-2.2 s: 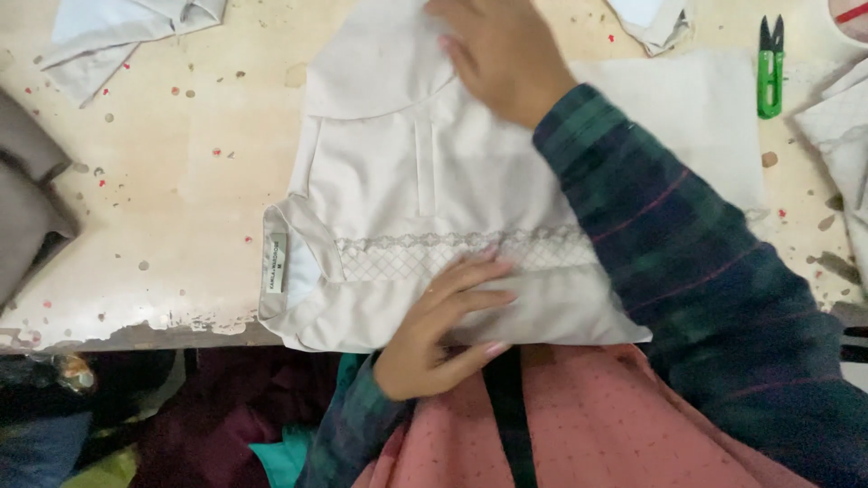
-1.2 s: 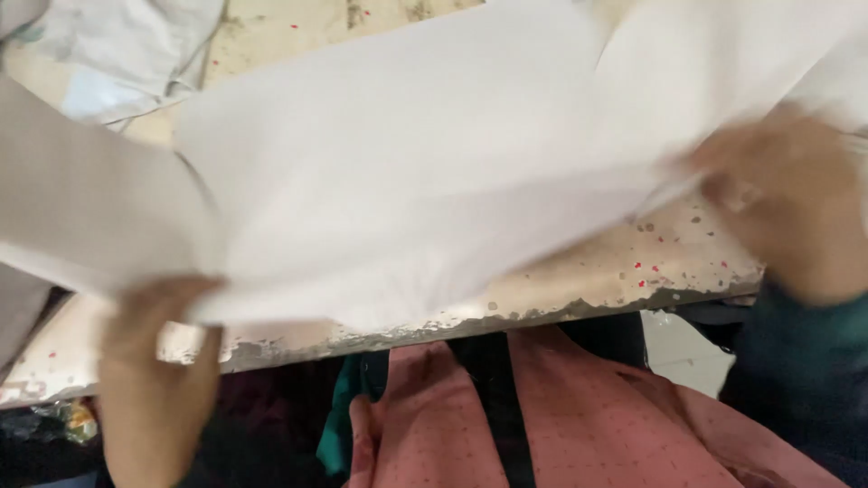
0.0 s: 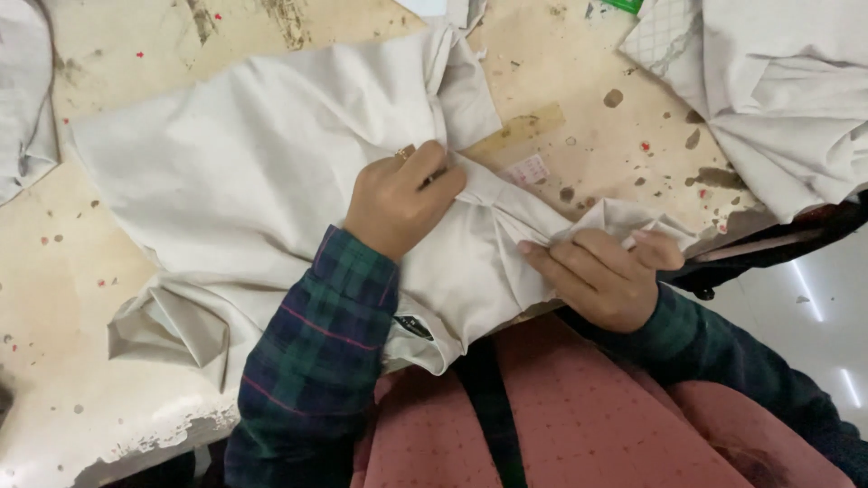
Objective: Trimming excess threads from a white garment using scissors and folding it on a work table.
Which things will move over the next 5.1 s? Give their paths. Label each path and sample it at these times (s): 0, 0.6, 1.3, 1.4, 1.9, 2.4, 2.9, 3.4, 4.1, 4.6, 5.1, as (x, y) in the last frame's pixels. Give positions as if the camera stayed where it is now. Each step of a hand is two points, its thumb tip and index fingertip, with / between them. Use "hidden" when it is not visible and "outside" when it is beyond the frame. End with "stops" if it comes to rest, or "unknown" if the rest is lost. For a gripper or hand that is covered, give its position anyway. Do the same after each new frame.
white short-sleeved shirt with embroidered panel: (319, 190) (308, 187) (296, 187) (296, 188) (323, 178) (313, 198) (322, 227) (321, 229) (323, 226) (329, 236) (295, 260)
left hand: (453, 161)/(447, 182) (471, 185)/(482, 175) (468, 178)/(472, 183) (467, 176)/(471, 182) (538, 281)/(544, 195) (532, 305)/(535, 212) (156, 359)/(102, 343) (167, 304)/(137, 305) (164, 327)/(131, 325) (190, 405)/(166, 445) (296, 339)/(301, 336)
right hand: (545, 257)/(531, 251) (603, 216)/(570, 232) (609, 224)/(588, 237) (614, 222)/(590, 235) (551, 230)/(562, 174) (544, 231)/(564, 153) (527, 229)/(547, 154) (530, 228)/(546, 154) (529, 227)/(545, 153) (500, 282)/(493, 209) (421, 350)/(397, 224)

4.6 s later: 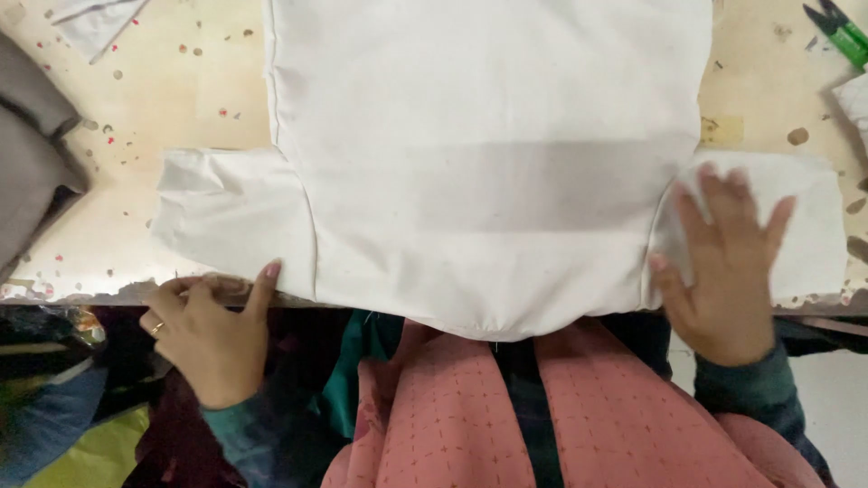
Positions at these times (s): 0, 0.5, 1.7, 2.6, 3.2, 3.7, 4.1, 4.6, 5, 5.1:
white short-sleeved shirt with embroidered panel: (488, 149) (525, 140) (594, 126) (568, 121) (591, 114) (599, 107) (588, 108) (600, 119) stops
left hand: (267, 263)/(227, 293) (484, 219)/(483, 220) (534, 275)/(499, 214) (530, 247)/(544, 221) (548, 260)/(552, 273) (537, 273)/(517, 285) (541, 265)/(516, 286) (534, 284)/(509, 304) (534, 272)/(509, 291) (537, 261)/(504, 281)
right hand: (651, 254)/(671, 183) (591, 279)/(626, 148) (561, 266)/(577, 242) (576, 92)/(582, 101) (559, 231)/(551, 235) (619, 245)/(554, 246) (572, 245)/(562, 246) (645, 260)/(646, 251) (657, 265)/(640, 261) (661, 264)/(645, 255)

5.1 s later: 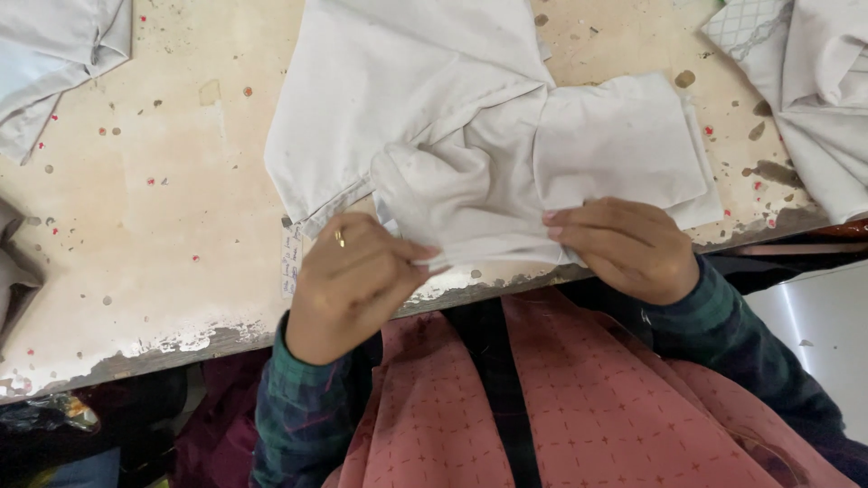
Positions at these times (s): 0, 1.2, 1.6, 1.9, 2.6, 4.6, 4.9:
white short-sleeved shirt with embroidered panel: (461, 115) (457, 106) (456, 108) (459, 99) (474, 100) outside (389, 189)
left hand: (431, 263)/(407, 288) (421, 247)/(390, 263) (423, 244)/(395, 250) (505, 225)/(533, 161) (505, 214)/(502, 224) (46, 186)/outside (108, 263)/(104, 269)
right hand: (569, 237)/(552, 232) (563, 198)/(582, 173) (568, 189)/(569, 185) (569, 194)/(561, 195) (586, 217)/(593, 216) outside (741, 189)/(717, 169)

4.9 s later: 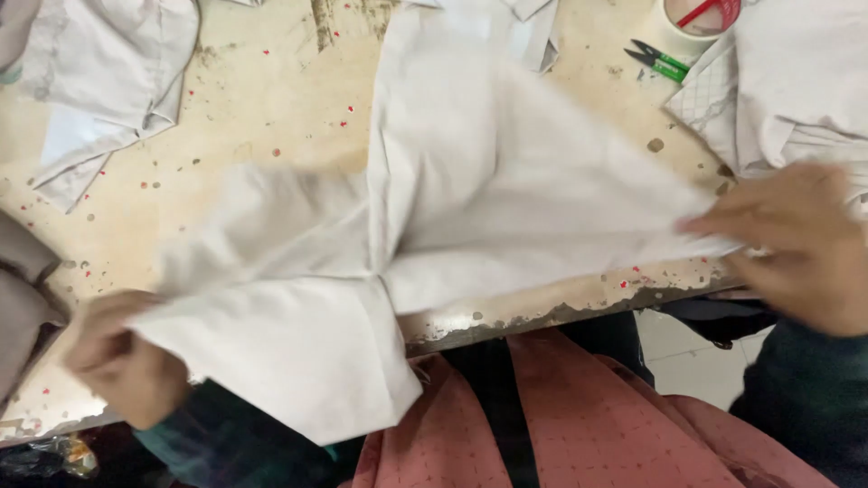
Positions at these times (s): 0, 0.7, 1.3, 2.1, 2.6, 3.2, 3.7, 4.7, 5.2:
white short-sleeved shirt with embroidered panel: (407, 237) (382, 260) (379, 260) (445, 339) (458, 286) (459, 297) (474, 293) (481, 303) (482, 300)
left hand: (152, 301)/(149, 306) (208, 377)/(203, 367) (212, 371)/(207, 364) (15, 429)/(45, 408) (229, 294)/(206, 276) (333, 308)/(366, 285) (362, 316)/(359, 307) (299, 328)/(300, 310) (298, 334)/(308, 314)
right hand: (718, 239)/(695, 222) (435, 91)/(427, 84) (429, 89)/(437, 83) unknown

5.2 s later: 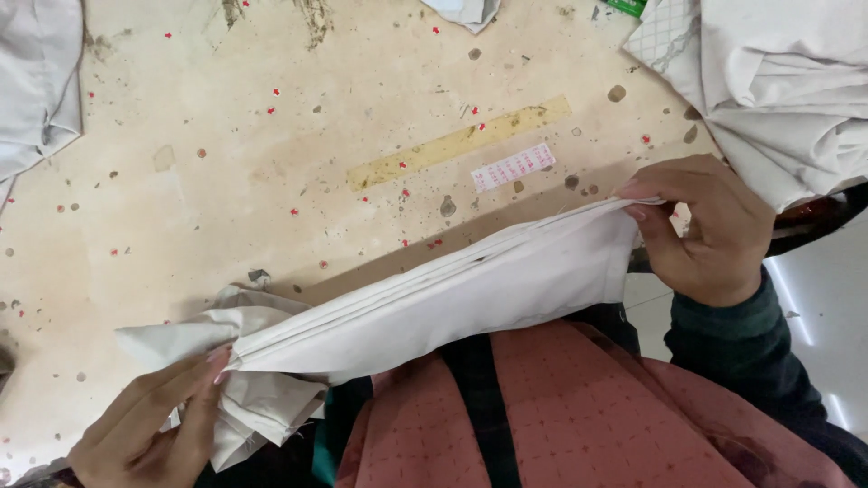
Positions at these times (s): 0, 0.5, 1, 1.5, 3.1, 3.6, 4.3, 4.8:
white short-sleeved shirt with embroidered panel: (414, 309) (239, 205) (327, 220) (369, 195) hidden hidden outside outside
white shirt with pale blue lining: (34, 75) (34, 75) (34, 75) (34, 75) (34, 75) (34, 75) (0, 97) (311, 415)
left hand: (219, 374)/(223, 353) (7, 387)/(30, 360) (256, 350)/(270, 317) (247, 376)/(217, 361) (392, 282)/(396, 264) (386, 285)/(389, 268) (263, 182)/(278, 156) (240, 302)/(233, 268)
right hand: (637, 186)/(633, 184) (656, 62)/(650, 43) (401, 373)/(324, 366) (361, 319)/(332, 269) unknown

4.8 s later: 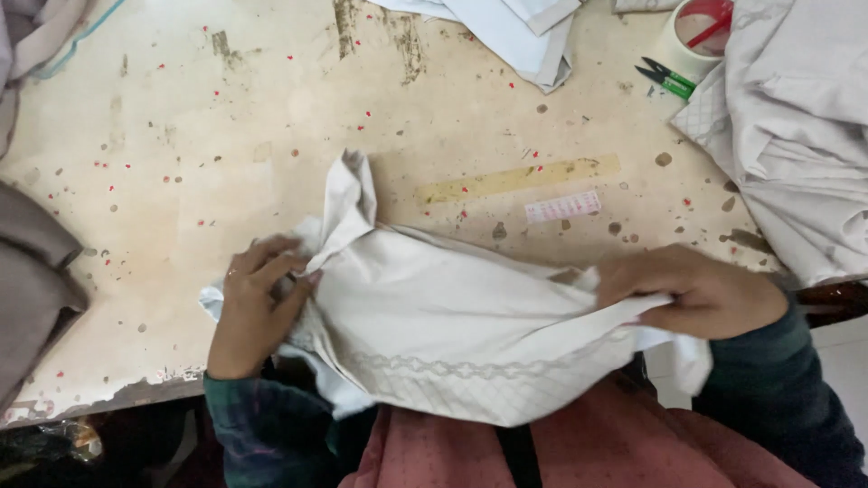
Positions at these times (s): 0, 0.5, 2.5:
white shirt with pale blue lining: (454, 319) (461, 209) (439, 135)
left hand: (312, 281)/(313, 250) (249, 233)/(237, 230) (254, 238)/(254, 265)
right hand: (637, 314)/(602, 308) (663, 199)/(657, 161) unknown

